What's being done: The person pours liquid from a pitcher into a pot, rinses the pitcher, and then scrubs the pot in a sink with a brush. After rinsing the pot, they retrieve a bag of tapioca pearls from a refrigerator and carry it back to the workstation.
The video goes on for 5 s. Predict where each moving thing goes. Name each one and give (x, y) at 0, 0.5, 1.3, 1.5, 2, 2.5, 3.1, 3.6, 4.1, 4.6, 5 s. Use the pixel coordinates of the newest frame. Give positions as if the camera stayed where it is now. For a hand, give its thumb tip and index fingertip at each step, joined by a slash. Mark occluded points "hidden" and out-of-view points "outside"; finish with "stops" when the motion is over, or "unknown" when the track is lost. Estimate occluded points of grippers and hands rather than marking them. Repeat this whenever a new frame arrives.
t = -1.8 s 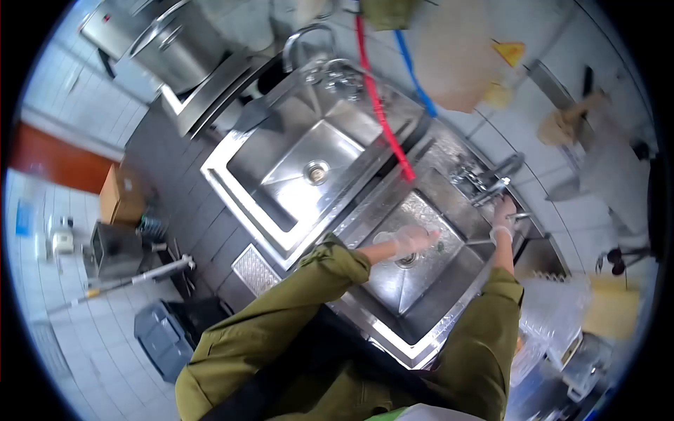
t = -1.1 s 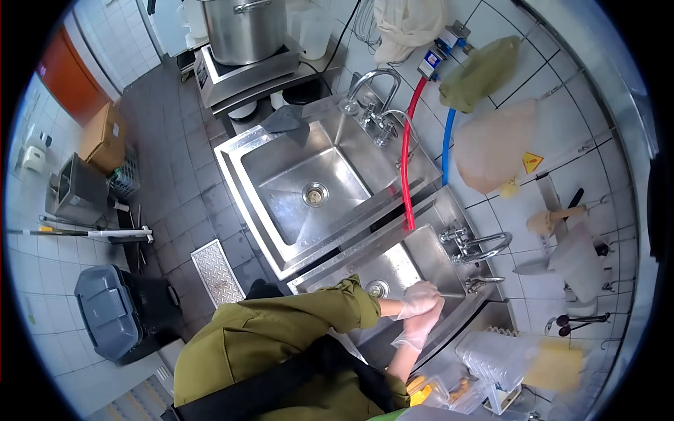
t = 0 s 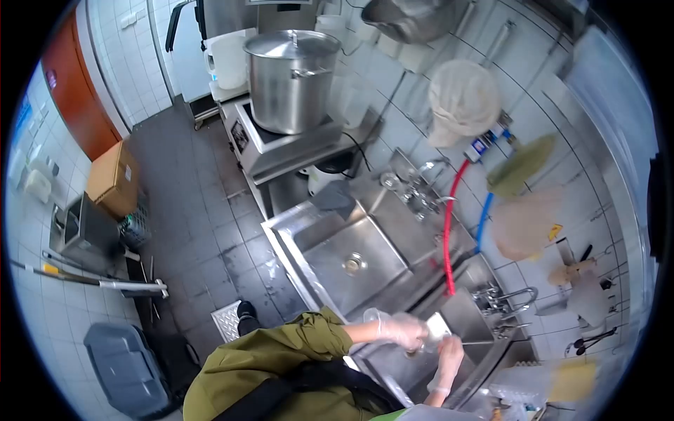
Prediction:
round steel pot lid: (292, 44) (292, 44) (292, 44) (292, 44) (292, 44) (297, 22) (273, 12) (248, 5) (174, 60) (169, 52) (210, 0)
left hand: (419, 345)/(420, 338) (211, 68)/(220, 69) outside outside (291, 20)/(302, 24) (304, 2)/(305, 8) outside outside (176, 47)/(179, 48) (168, 42)/(169, 43) outside
right hand: (450, 339)/(443, 342) (313, 215)/(306, 224) (212, 158)/(213, 159) (196, 155)/(198, 155) (198, 136)/(202, 137) (192, 143)/(195, 144) (178, 149)/(183, 151) (182, 149)/(185, 153) (171, 121)/(171, 126) (162, 93)/(160, 98) (186, 75)/(183, 80)

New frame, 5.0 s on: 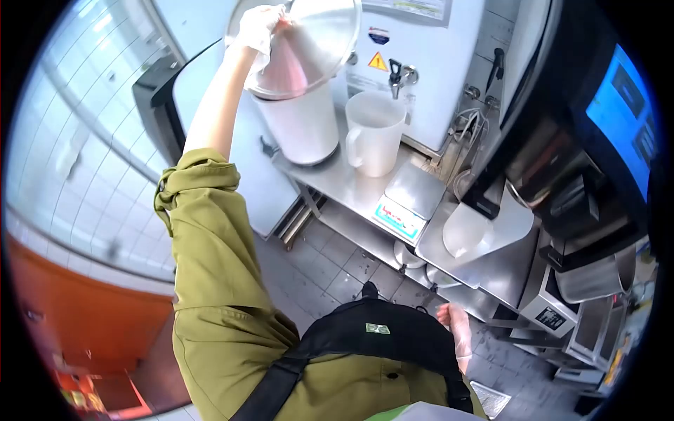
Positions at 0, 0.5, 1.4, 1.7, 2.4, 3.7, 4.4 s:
round steel pot lid: (295, 40) (354, 4) (379, 30) (379, 31) hidden hidden hidden
left hand: (283, 9)/(285, 14) outside (371, 22)/(375, 23) (373, 25)/(376, 25) (542, 299)/(539, 293) (515, 264)/(514, 252) (530, 226)/(524, 224)
right hand: (453, 302)/(442, 309) (429, 283)/(416, 286) (385, 288)/(375, 284) (403, 316)/(393, 309) (511, 386)/(502, 384) (508, 370)/(500, 374) (513, 362)/(504, 367)

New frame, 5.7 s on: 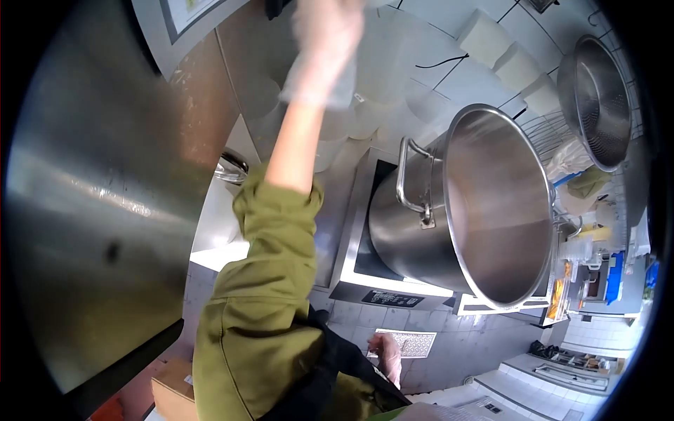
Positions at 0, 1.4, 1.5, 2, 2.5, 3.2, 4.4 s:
translucent plastic pitcher: (374, 47) (405, 5) outside (468, 2) (305, 226) (283, 198) (283, 198)
translucent plastic pitcher: hidden (419, 115) (419, 115) (419, 115) (419, 115) (419, 115) (438, 77)
left hand: outside outside (545, 3)/outside unknown
right hand: (384, 337)/(375, 339) (398, 337)/(383, 336) (402, 340)/(389, 338) outside (422, 414)/(410, 410) (455, 355)/(437, 353) (452, 362)/(437, 357)

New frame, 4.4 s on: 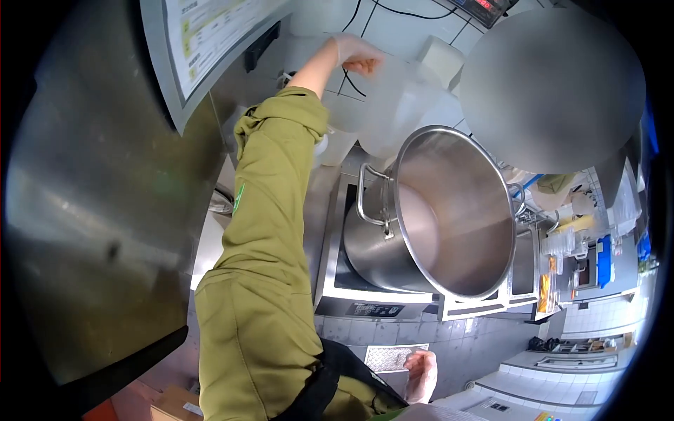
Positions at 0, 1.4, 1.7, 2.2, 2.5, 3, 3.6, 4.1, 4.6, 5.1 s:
translucent plastic pitcher: (395, 105) (486, 412) (467, 384) (478, 354) (478, 346) (499, 328) (484, 255) (484, 239) (482, 246) (488, 257)
right hand: (434, 357)/(419, 355) outside outside/(442, 419) (462, 398)/(456, 392) (479, 376)/(471, 375) (501, 357)/(498, 352) (497, 279)/(496, 275) (491, 203)/(494, 199) (493, 200)/(491, 197) (530, 268)/(529, 264)

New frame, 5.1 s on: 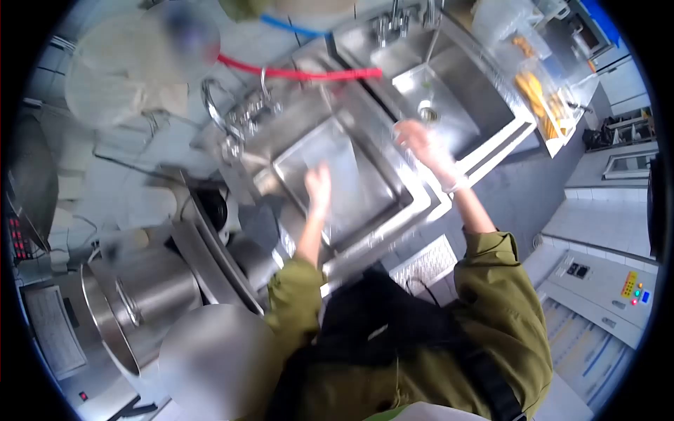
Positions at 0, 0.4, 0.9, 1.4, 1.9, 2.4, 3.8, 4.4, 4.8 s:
translucent plastic pitcher: (329, 168) (354, 175) (362, 186) (300, 127) (278, 146) (272, 142) (252, 165) (426, 138) (468, 88)
left hand: (324, 163)/(328, 173) (353, 154)/(348, 155) (367, 166)/(363, 166) (302, 153)/(308, 162) (288, 178)/(296, 182) (285, 171)/(293, 172) (285, 172)/(295, 171) (332, 256)/(332, 238) (380, 194)/(379, 190)
right hand: (406, 136)/(398, 129) (475, 203)/(464, 202) (472, 216)/(461, 215) (314, 85)/(322, 88) (301, 81)/(302, 93) (301, 84)/(302, 89) (313, 126)/(324, 141) (462, 182)/(444, 178) (477, 119)/(471, 119)

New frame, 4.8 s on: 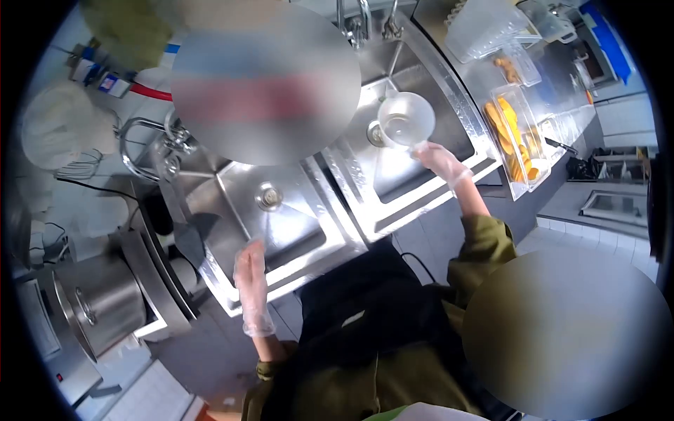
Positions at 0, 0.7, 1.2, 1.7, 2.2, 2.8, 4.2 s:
large steel stockpot: (97, 305) (97, 305) (97, 305) (97, 305) (92, 307) (156, 360) (444, 334)
translucent plastic pitcher: (405, 122) (369, 136) (377, 148) (381, 148) stops
left hand: (256, 254)/(260, 247) (306, 257)/(299, 245) (205, 316)/(204, 307) (78, 349)/(80, 342) (73, 336)/(75, 327) (102, 378)/(115, 384) (458, 295)/(442, 309)
right hand: (416, 157)/(410, 155) (404, 160)/(398, 151) (341, 157)/(342, 152) (81, 316)/(86, 312) (80, 300)/(85, 308) (196, 411)/(216, 419) (476, 386)/(467, 391)

